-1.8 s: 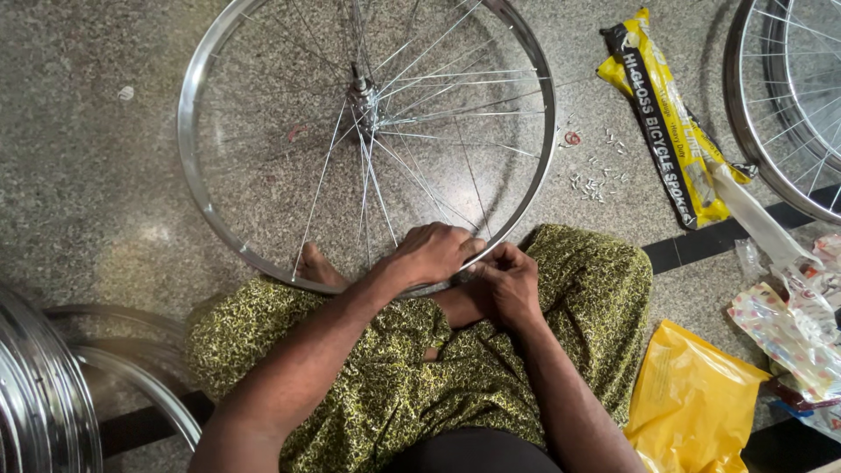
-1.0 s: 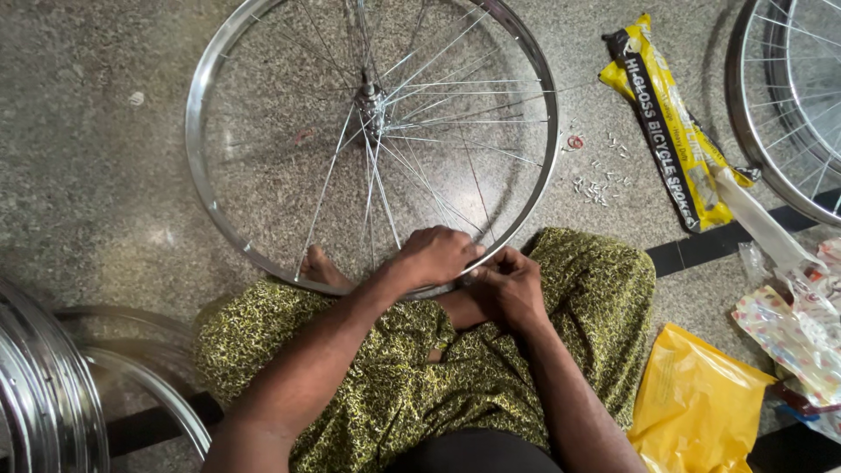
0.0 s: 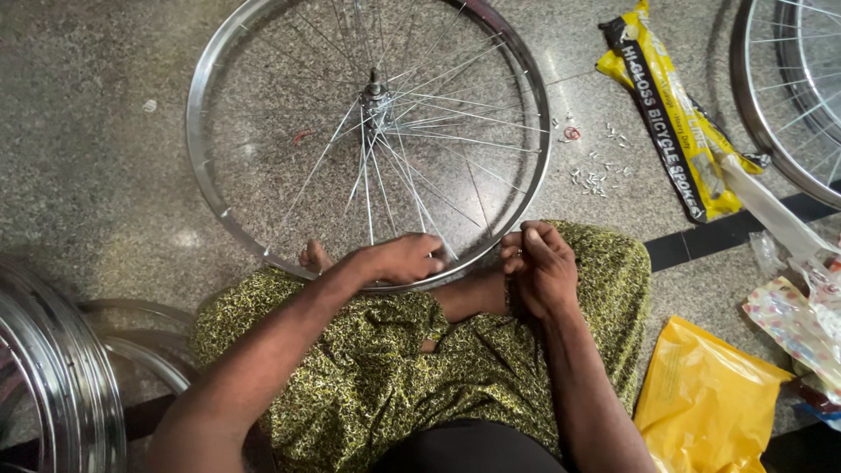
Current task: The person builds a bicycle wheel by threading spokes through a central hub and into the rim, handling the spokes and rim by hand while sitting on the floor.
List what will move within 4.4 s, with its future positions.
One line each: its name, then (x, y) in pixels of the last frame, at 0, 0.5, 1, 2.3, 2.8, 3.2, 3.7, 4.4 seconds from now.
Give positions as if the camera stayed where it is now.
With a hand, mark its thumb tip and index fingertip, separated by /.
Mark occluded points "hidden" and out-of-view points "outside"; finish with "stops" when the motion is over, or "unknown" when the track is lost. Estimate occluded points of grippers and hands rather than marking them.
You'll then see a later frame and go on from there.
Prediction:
partly laced chrome bicycle wheel: (368, 118) (373, 127) (388, 112) (371, 116) (370, 115) (368, 118) (371, 122) (376, 119)
left hand: (443, 264)/(435, 269) (442, 242)/(438, 253) (453, 233)/(446, 230) (462, 228)/(452, 229) (460, 241)/(450, 234) (464, 244)/(457, 256) (465, 244)/(454, 258) (459, 247)/(455, 253)
right hand: (533, 230)/(523, 227) (512, 219)/(512, 212) (504, 264)/(498, 260) (469, 253)/(476, 256) (473, 254)/(480, 253) (468, 259)/(475, 257) stops

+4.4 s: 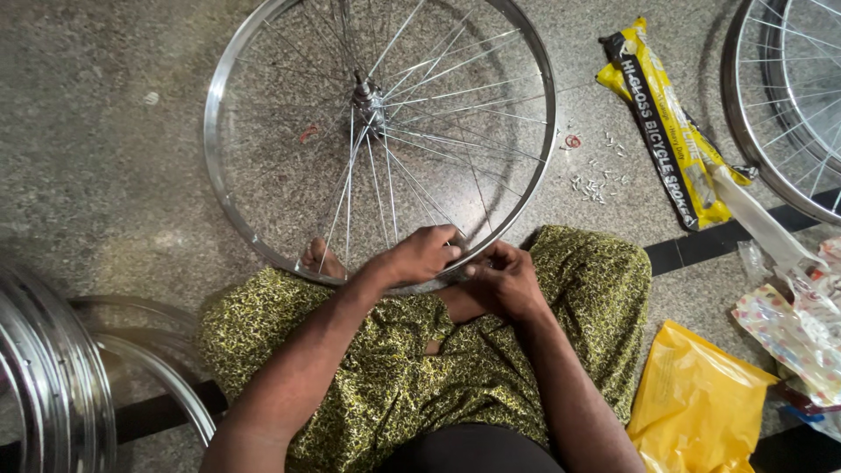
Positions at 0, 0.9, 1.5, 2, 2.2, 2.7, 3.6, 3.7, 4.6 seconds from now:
partly laced chrome bicycle wheel: (380, 121) (377, 130) (376, 116) (366, 115) (364, 111) (361, 113) (371, 111) stops
left hand: (459, 251)/(455, 258) (447, 261)/(441, 265) (446, 117)/(437, 154) (418, 100)/(417, 96) (413, 125)/(402, 104) (435, 215)/(438, 220) (465, 224)/(457, 218) stops
right hand: (467, 268)/(472, 264) (558, 210)/(556, 199) (546, 185)/(545, 185) (529, 193)/(528, 194) (523, 193)/(523, 195) (527, 194)/(524, 190) (478, 247)/(480, 250) stops

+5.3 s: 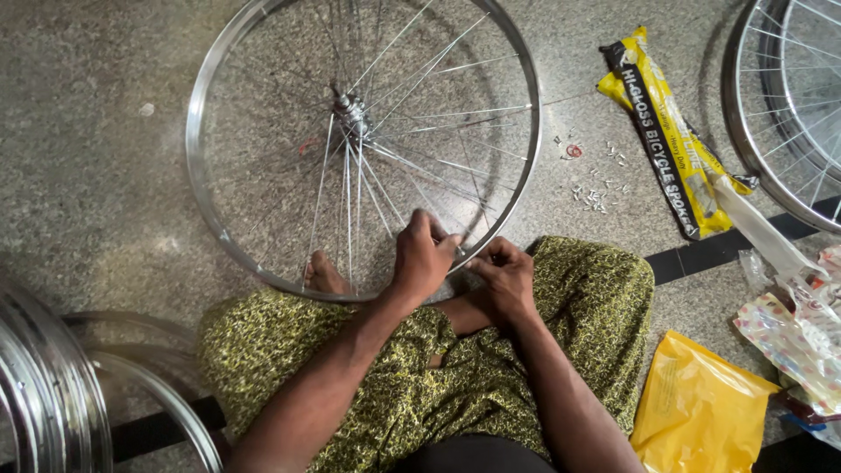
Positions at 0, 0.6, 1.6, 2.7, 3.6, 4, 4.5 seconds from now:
left hand: (454, 234)/(441, 228) (464, 251)/(452, 259) (460, 251)/(454, 258) (453, 252)/(429, 271) (460, 244)/(451, 238) stops
right hand: (470, 260)/(481, 264) (469, 266)/(476, 263) (475, 263)/(478, 258) (517, 225)/(515, 216) (475, 266)/(477, 265) stops

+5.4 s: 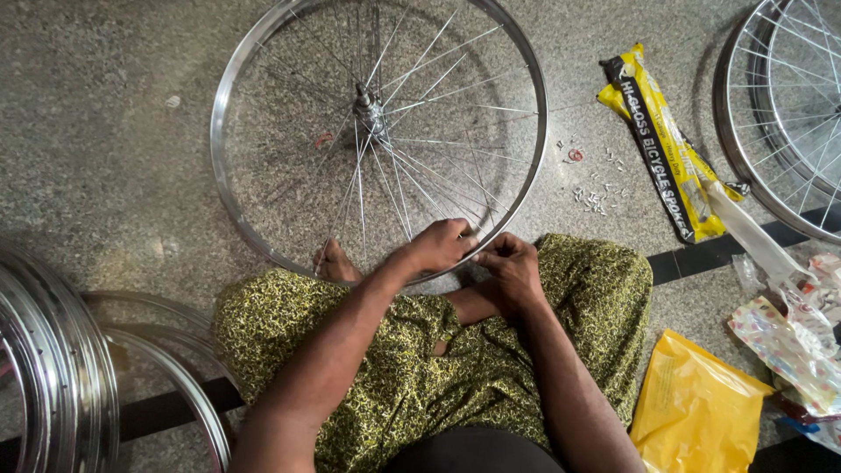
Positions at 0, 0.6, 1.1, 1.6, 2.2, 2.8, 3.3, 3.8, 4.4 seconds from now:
partly laced chrome bicycle wheel: (378, 126) (376, 124) (378, 128) (383, 128) (384, 125) (376, 126) (377, 126) (351, 103) (351, 102)
left hand: (473, 241)/(464, 252) (471, 239)/(469, 241) (472, 234)/(459, 250) (473, 239)/(463, 247) (470, 237)/(457, 249) (469, 240)/(453, 253) (475, 242)/(471, 234) (444, 216)/(442, 212) (437, 222)/(438, 220)
right hand: (479, 254)/(486, 255) (480, 251)/(485, 255) (474, 248)/(479, 250) (479, 255)/(482, 256) (480, 251)/(485, 255) (591, 178)/(587, 175) (506, 191)/(506, 179) (470, 169)/(474, 159) (407, 152)/(411, 162)

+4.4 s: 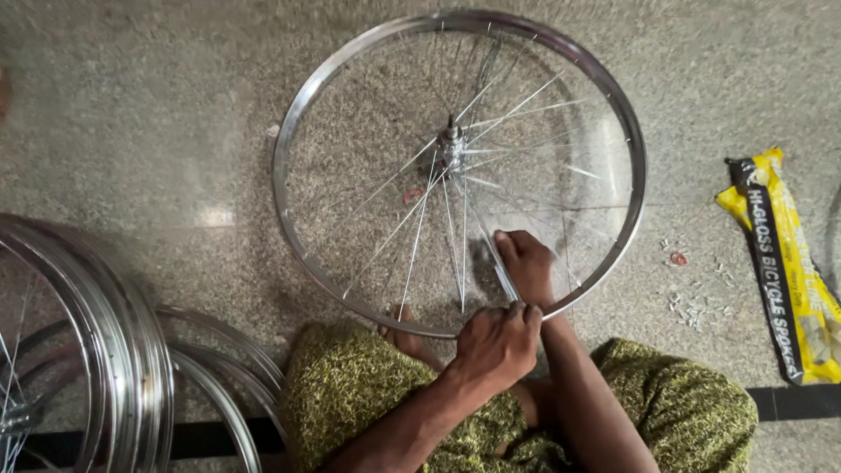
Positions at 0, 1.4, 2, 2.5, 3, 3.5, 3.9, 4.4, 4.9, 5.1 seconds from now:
partly laced chrome bicycle wheel: (459, 172) (496, 165) (643, 262) (562, 221) (504, 214) (502, 207) (516, 205) stops
left hand: (526, 321)/(526, 317) (525, 356)/(523, 338) (601, 323)/(596, 246) (561, 271)/(574, 245) (511, 229)/(526, 222) (481, 247)/(478, 233) (468, 182)/(490, 155) (442, 181)/(434, 194) (435, 227)/(430, 229) (474, 267)/(463, 253)
right hand: (503, 231)/(502, 239) (523, 204)/(524, 193) (744, 283)/(714, 249) (614, 101)/(633, 105) (499, 87)/(509, 93) (544, 278)/(551, 260) (525, 287)/(531, 265) (524, 294)/(528, 276) (580, 256)/(584, 249) (525, 264)/(527, 253)

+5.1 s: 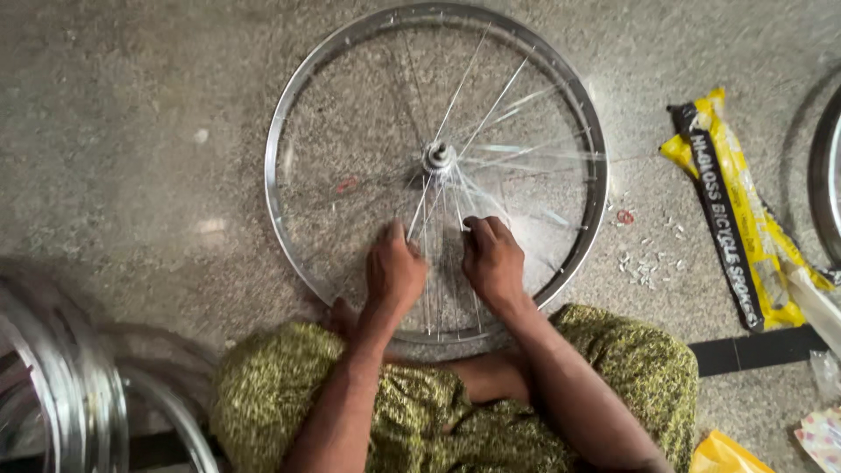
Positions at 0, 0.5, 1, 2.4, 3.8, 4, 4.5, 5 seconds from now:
left hand: (419, 242)/(408, 229) (446, 218)/(441, 222) (439, 213)/(442, 218) (450, 224)/(445, 216) (390, 181)/(392, 180) (377, 190)/(378, 197) (389, 191)/(384, 199) (388, 189)/(382, 191)
right hand: (468, 233)/(467, 222) (472, 213)/(486, 177) (544, 183)/(552, 163) (464, 242)/(452, 242) (481, 243)/(475, 226) (475, 249)/(468, 241) (468, 254)/(467, 260) (466, 255)/(464, 263)

